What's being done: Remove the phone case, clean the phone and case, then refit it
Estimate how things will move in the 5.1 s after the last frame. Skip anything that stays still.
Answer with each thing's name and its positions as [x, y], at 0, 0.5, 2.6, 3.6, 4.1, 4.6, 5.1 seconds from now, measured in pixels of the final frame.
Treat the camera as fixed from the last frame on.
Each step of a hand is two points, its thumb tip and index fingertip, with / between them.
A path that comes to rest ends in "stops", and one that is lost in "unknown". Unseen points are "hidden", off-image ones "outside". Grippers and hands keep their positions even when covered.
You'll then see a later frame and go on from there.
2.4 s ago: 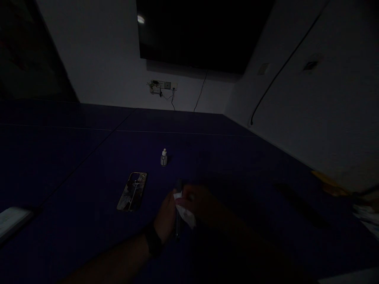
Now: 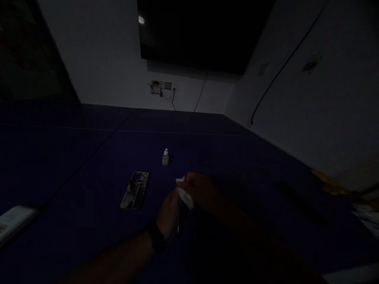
white cleaning wipe: [185, 194] [186, 218] [189, 191] [194, 197] [192, 190] [190, 206] [188, 192]
left hand: [180, 186]/[189, 192] [179, 187]/[188, 200] [180, 188]/[188, 196] [182, 190]/[188, 199] stops
right hand: [178, 184]/[185, 190] [177, 207]/[184, 213] [179, 182]/[189, 188] [179, 184]/[192, 189] [180, 180]/[191, 187] [180, 188]/[190, 195] [179, 184]/[189, 193]

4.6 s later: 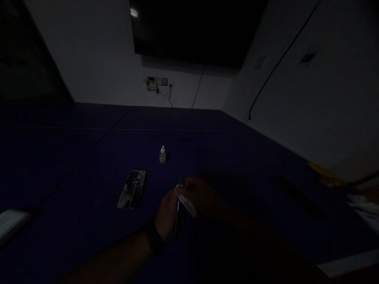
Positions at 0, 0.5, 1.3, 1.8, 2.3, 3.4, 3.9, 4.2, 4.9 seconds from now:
blue smartphone: [179, 212] [179, 211] [176, 203] [174, 204] [181, 198] [186, 209] stops
white cleaning wipe: [187, 203] [185, 189] [181, 227] [180, 218] [190, 215] [191, 197] [188, 191] [185, 182] [185, 185]
left hand: [178, 186]/[185, 198] [177, 185]/[185, 197] [173, 183]/[182, 199] [171, 180]/[180, 197] [180, 183]/[193, 198] [194, 228]/[193, 196] [193, 226]/[191, 197] stops
right hand: [176, 185]/[186, 192] [175, 181]/[185, 190] [170, 214]/[180, 220] [172, 236]/[169, 217] [184, 227]/[171, 195] [184, 186]/[185, 195] [183, 181]/[186, 192] [185, 190]/[182, 196] [187, 190]/[181, 196]

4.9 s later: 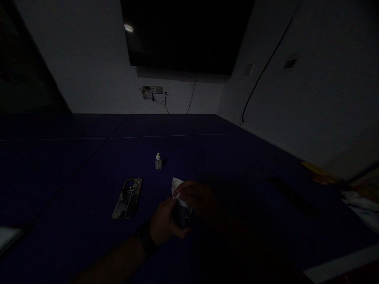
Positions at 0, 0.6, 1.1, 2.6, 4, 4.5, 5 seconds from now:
blue smartphone: [182, 213] [183, 212] [183, 212] [182, 212] [182, 211] [179, 224] [173, 218]
white cleaning wipe: [178, 191] [184, 197] [190, 213] [185, 199] [189, 215] [181, 193] [175, 216]
left hand: [189, 230]/[186, 202] [188, 230]/[187, 200] [189, 230]/[188, 202] [188, 228]/[187, 203] [192, 229]/[188, 204] [176, 194]/[188, 194] [167, 194]/[184, 200]
right hand: [180, 197]/[175, 203] [179, 190]/[180, 190] [182, 196]/[188, 207] [183, 193]/[186, 198] [185, 207]/[189, 213] [179, 185]/[183, 192] [174, 211]/[176, 213]

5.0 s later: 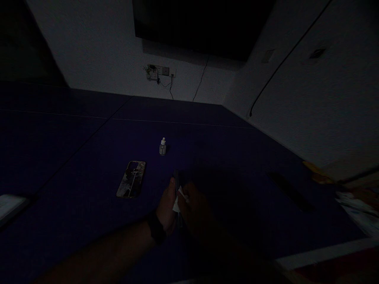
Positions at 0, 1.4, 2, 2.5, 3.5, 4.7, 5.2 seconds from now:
white cleaning wipe: [179, 200] [179, 185] [182, 183] [184, 186] [182, 207] [184, 201] [183, 209]
right hand: [178, 195]/[180, 197] [177, 177]/[181, 182] [180, 179]/[184, 178] [182, 179]/[186, 181] [176, 198]/[182, 197] [178, 198]/[184, 198] [176, 206]/[185, 207]

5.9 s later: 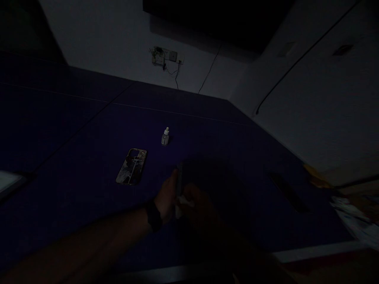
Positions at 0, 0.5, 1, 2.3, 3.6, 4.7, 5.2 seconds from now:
blue smartphone: [179, 189] [180, 191] [180, 194] hidden [182, 198] [183, 192] [180, 192]
white cleaning wipe: [182, 205] [184, 196] [183, 184] [181, 216] [188, 184] [190, 176] [191, 171]
right hand: [179, 200]/[186, 202] [181, 190]/[186, 189] [179, 187]/[183, 185] [172, 217]/[180, 213] [181, 180]/[188, 183] [183, 176]/[188, 181] [189, 172]/[190, 170]

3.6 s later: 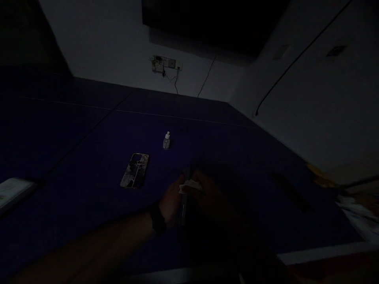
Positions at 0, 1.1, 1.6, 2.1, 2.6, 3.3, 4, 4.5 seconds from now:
white cleaning wipe: [189, 186] [192, 179] [193, 173] [187, 174] [187, 179] [185, 174] [185, 174] [187, 178]
left hand: [187, 176]/[195, 183] [185, 229]/[178, 174] [184, 225]/[177, 178] [181, 223]/[178, 173] [181, 224]/[180, 176] [181, 224]/[179, 175] [180, 223]/[180, 175] [182, 226]/[180, 175]
right hand: [182, 182]/[190, 185] [185, 179]/[190, 183] [190, 175]/[191, 172] [185, 174]/[186, 173] [183, 179]/[187, 179] [183, 175]/[187, 176] [185, 176]/[188, 176] [183, 179]/[187, 179]

